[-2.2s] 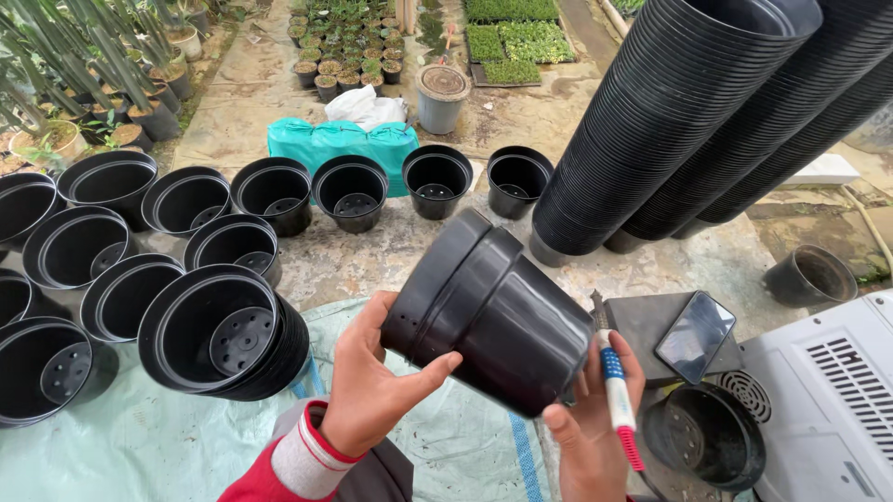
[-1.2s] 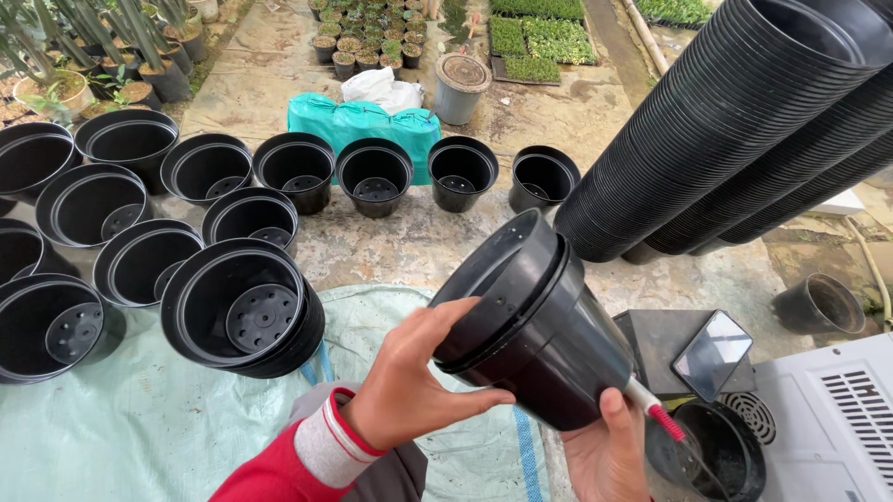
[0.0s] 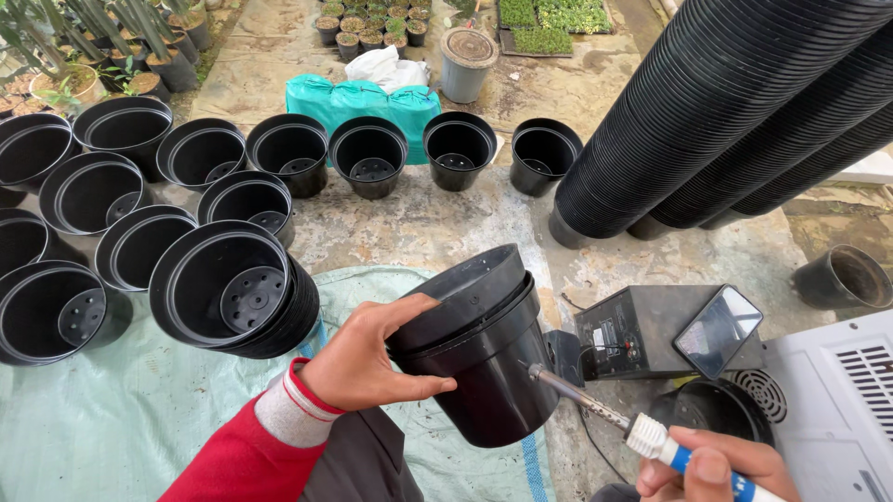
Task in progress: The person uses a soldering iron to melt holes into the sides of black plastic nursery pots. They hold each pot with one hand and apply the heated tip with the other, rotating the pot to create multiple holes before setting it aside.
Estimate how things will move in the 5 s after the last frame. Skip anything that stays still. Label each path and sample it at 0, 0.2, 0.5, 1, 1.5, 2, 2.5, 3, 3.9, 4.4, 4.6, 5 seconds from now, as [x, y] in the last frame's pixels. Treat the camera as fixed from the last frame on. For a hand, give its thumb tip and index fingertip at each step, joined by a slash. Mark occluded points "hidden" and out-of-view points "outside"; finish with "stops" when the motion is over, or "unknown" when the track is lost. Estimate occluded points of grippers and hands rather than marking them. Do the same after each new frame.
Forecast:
blue and white soldering iron: [667, 449] [651, 448] [636, 439] [632, 434] [626, 426] [622, 420] [734, 370] [665, 445] [726, 358] [603, 379] [595, 353] [607, 355]
worn dark grey plastic pot: [458, 297] [453, 299] [458, 301] [459, 303] [453, 305] [455, 312] [475, 312] [467, 300] [466, 292] [451, 279] [426, 290] [449, 299]
black plastic nursery pot: [484, 374] [474, 372] [478, 375] [478, 377] [475, 378] [473, 386] [502, 392] [488, 379] [495, 378] [512, 357] [492, 362] [509, 366]
left hand: [446, 387]/[453, 318] [445, 387]/[452, 325] [447, 391]/[458, 333] [446, 394]/[455, 335] [445, 397]/[453, 343] [444, 402]/[451, 346] [443, 416]/[457, 348] [443, 401]/[455, 338] [438, 396]/[445, 336] [402, 362]/[426, 304] [386, 272]/[437, 275] [424, 263]/[474, 288]
right hand: [705, 446]/[684, 437] [682, 447]/[665, 437] [666, 434]/[652, 427] [665, 430]/[658, 426] [643, 415]/[644, 412] [628, 408]/[628, 410] [777, 378]/[749, 377] [715, 444]/[695, 441] [727, 369]/[711, 360] [580, 388]/[583, 332] [534, 410]/[587, 328] [539, 412]/[598, 329]

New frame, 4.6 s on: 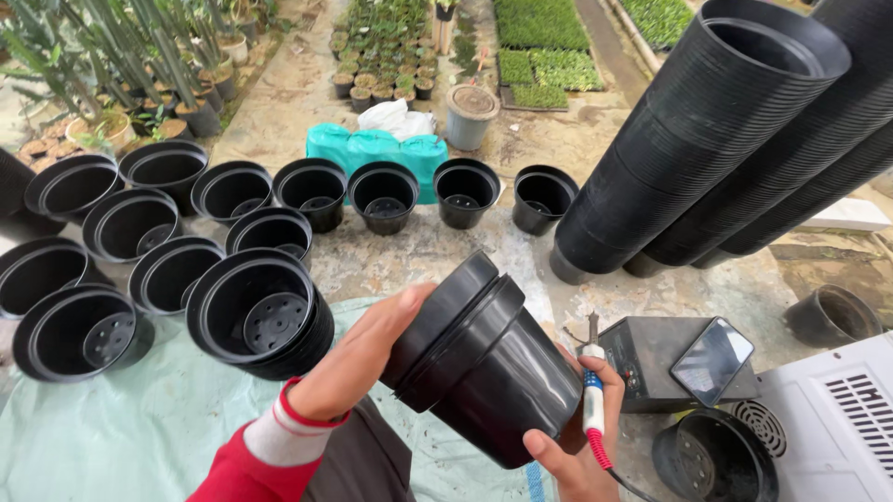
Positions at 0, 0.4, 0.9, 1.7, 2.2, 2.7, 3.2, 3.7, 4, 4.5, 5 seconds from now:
blue and white soldering iron: [593, 376] [604, 378] [586, 392] [597, 374] [638, 359] [631, 353] [572, 345] [712, 456] [635, 479] outside outside
worn dark grey plastic pot: [441, 315] [461, 323] [489, 294] [514, 370] [482, 364] [430, 361] [418, 343] [342, 348] [284, 354] [290, 344] [285, 343]
black plastic nursery pot: [500, 382] [515, 385] [497, 381] [454, 416] [460, 453] [402, 482] [391, 444] [355, 443] [332, 467] [338, 444] [335, 443]
left hand: [410, 296]/[451, 301] [442, 289]/[484, 313] [505, 331]/[513, 309] [500, 420]/[512, 366] [501, 464]/[412, 393] [453, 487]/[283, 454] [498, 460]/[437, 397] [428, 423]/[303, 366] [357, 424]/[188, 414] [347, 416]/[226, 402] [346, 418]/[232, 418]
right hand: [538, 428]/[586, 355] [543, 429]/[596, 356] [516, 426]/[578, 370] [521, 420]/[585, 380] [549, 417]/[640, 384] [524, 415]/[628, 380] [520, 433]/[572, 380] outside/[692, 417] outside/[669, 444] outside/[580, 489] outside

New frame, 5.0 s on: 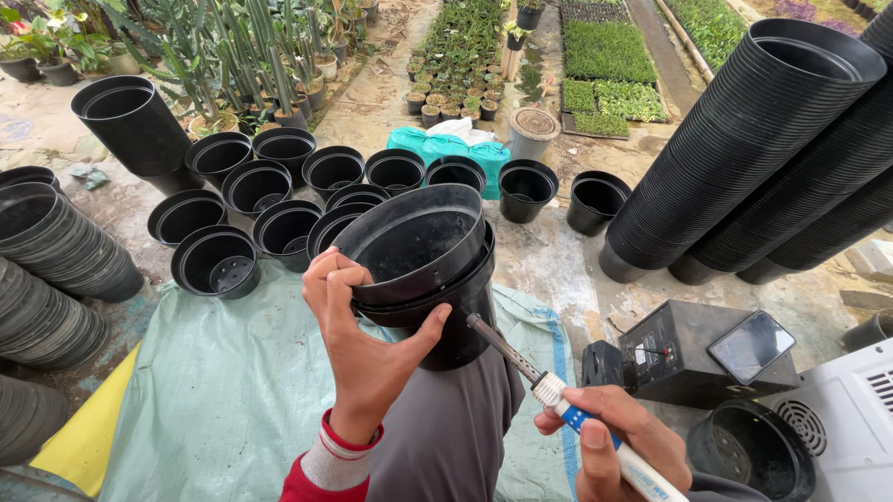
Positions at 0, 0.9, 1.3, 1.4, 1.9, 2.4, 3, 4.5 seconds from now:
blue and white soldering iron: [564, 404] [559, 399] [559, 396] [559, 395] [557, 393] [574, 400] [651, 354] [573, 360]
worn dark grey plastic pot: [412, 244] [412, 248] [417, 247] [416, 246] [416, 247] [420, 242] [409, 241] [466, 248]
black plastic nursery pot: [438, 321] [440, 325] [443, 323] [446, 323] [445, 323] [448, 321] [447, 317] [489, 334]
left hand: [445, 309]/[375, 286] [449, 314]/[377, 291] [446, 311]/[383, 290] [440, 306]/[386, 292] [437, 306]/[389, 300] [439, 302]/[390, 295] [387, 284]/[362, 283] [518, 332]/[466, 253]
right hand: [593, 415]/[580, 391] [587, 410]/[575, 387] [587, 405]/[575, 386] [588, 402]/[576, 385] [576, 399]/[566, 382] [618, 400]/[600, 391] [690, 363]/[668, 345] [476, 392]/[563, 356]

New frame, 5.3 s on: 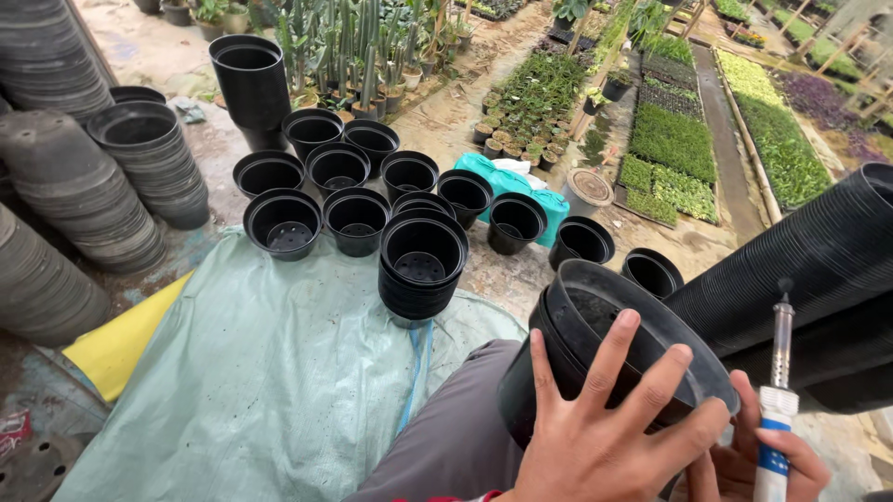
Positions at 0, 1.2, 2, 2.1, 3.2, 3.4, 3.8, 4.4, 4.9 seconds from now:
blue and white soldering iron: [776, 425] outside outside outside outside outside [651, 497] [773, 500] outside
worn dark grey plastic pot: [635, 342] [546, 295] [552, 299] [556, 300] [551, 301] [552, 300] [553, 303] [527, 286] [393, 208]
black plastic nursery pot: [558, 390] [536, 385] [538, 388] [541, 389] [542, 391] [542, 392] [543, 392] [519, 373] [443, 253]
left hand: [702, 444]/[712, 415] [553, 372]/[522, 309] [559, 374]/[531, 315] [562, 377]/[536, 317] [540, 352]/[540, 335] [541, 352]/[542, 337] [541, 359]/[543, 342] [485, 347]/[483, 295] [395, 282]/[380, 262]
right hand: [693, 424]/[751, 418] outside/[696, 500] outside outside outside/[689, 497] outside/[687, 495] outside/[677, 495] outside outside

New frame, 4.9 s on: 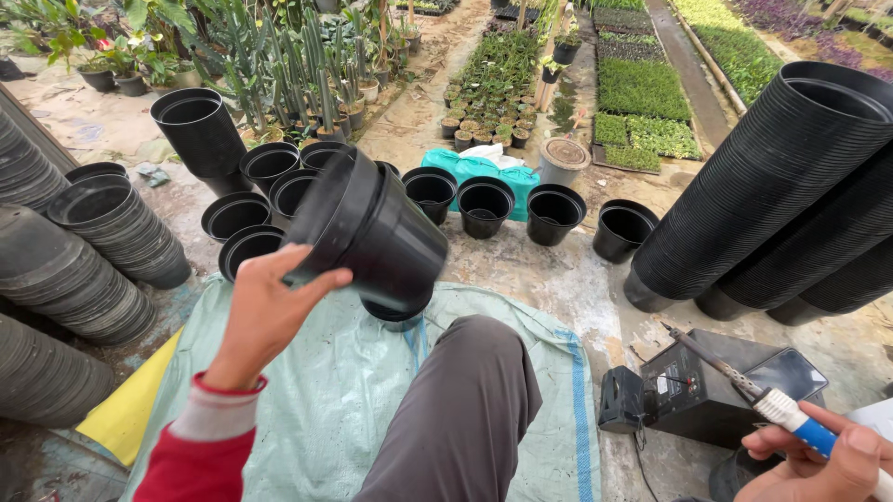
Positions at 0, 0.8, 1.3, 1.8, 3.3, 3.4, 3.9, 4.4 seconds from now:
blue and white soldering iron: [795, 420] [782, 429] hidden hidden [695, 333] [693, 325] [658, 276] [661, 278]
worn dark grey plastic pot: [331, 216] [301, 204] [239, 245] [251, 266] [553, 268] [551, 262] stops
black plastic nursery pot: [251, 251] [251, 251] [251, 251] [251, 251] [555, 336] [553, 332] [554, 330] [562, 333]
left hand: [349, 286]/[332, 270] [338, 242]/[327, 236] [281, 253]/[272, 246] [286, 284]/[277, 282] [519, 355]/[510, 294] [518, 351]/[513, 288] [537, 344]/[527, 293] [558, 348]/[552, 297]
right hand: [848, 431]/[801, 423] [810, 409]/[783, 402] unknown

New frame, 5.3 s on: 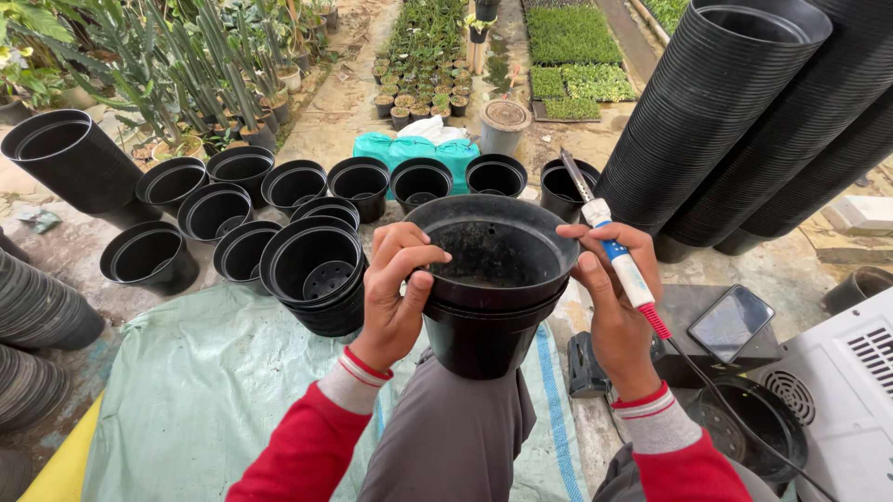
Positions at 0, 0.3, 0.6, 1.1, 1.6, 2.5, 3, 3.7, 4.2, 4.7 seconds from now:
blue and white soldering iron: [604, 230] [604, 228] [599, 224] [595, 238] [591, 245] [600, 378] [589, 376] [584, 373] [572, 368] [573, 368]
worn dark grey plastic pot: [490, 254] [490, 258] [486, 262] [483, 250] [481, 246] [452, 233] stops
black plastic nursery pot: [484, 337] [488, 339] [491, 342] [483, 332] [486, 327] [469, 310] stops
left hand: [429, 270]/[444, 261] [400, 282]/[436, 275] [383, 290]/[423, 295] [392, 257]/[429, 241] [505, 325]/[488, 263] [480, 299]/[459, 256] [468, 290]/[449, 258] [467, 287]/[453, 268] [457, 263]/[451, 275] [457, 266]/[453, 276]
right hand: [589, 255]/[598, 233] [588, 254]/[596, 236] [580, 255]/[590, 237] [562, 285]/[580, 248] [560, 285]/[576, 256] [609, 380]/[629, 371] [594, 376]/[614, 368] [584, 375]/[607, 366] [566, 369]/[590, 360] [582, 368]/[599, 361]

